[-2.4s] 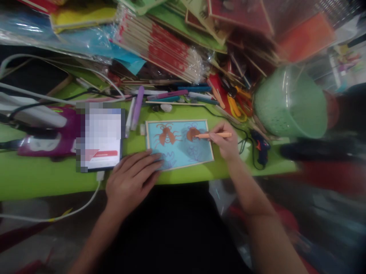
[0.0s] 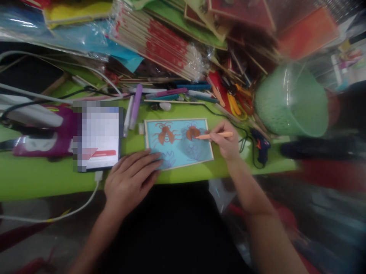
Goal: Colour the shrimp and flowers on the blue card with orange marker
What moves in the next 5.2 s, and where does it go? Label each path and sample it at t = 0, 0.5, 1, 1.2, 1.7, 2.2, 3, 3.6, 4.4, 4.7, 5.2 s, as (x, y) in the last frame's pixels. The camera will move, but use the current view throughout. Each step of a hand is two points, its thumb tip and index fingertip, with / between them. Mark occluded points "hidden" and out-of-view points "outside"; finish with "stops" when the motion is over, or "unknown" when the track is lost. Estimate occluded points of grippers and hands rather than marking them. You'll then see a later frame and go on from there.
orange marker: (214, 135) (212, 135) (213, 135) (213, 135) (215, 135) (215, 134) (213, 135) (216, 132) (227, 124) (229, 124) (230, 123)
right hand: (210, 133)/(213, 135) (207, 133)/(210, 134) (208, 133)/(211, 135) (208, 133)/(211, 135) (209, 133)/(212, 135) (210, 131)/(214, 134) (208, 132)/(211, 134) (213, 130)/(216, 132) (225, 124)/(224, 120) (228, 124)/(227, 121) (232, 121)/(228, 120)

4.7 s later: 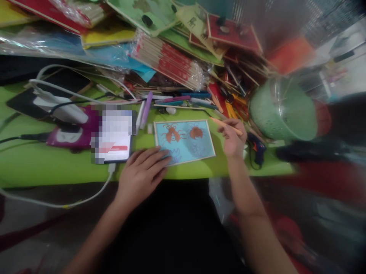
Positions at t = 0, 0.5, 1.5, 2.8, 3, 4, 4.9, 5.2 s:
orange marker: (226, 126) (227, 125) (197, 149) stops
right hand: (225, 125)/(224, 123) (229, 123)/(225, 123) (193, 148)/(196, 149) stops

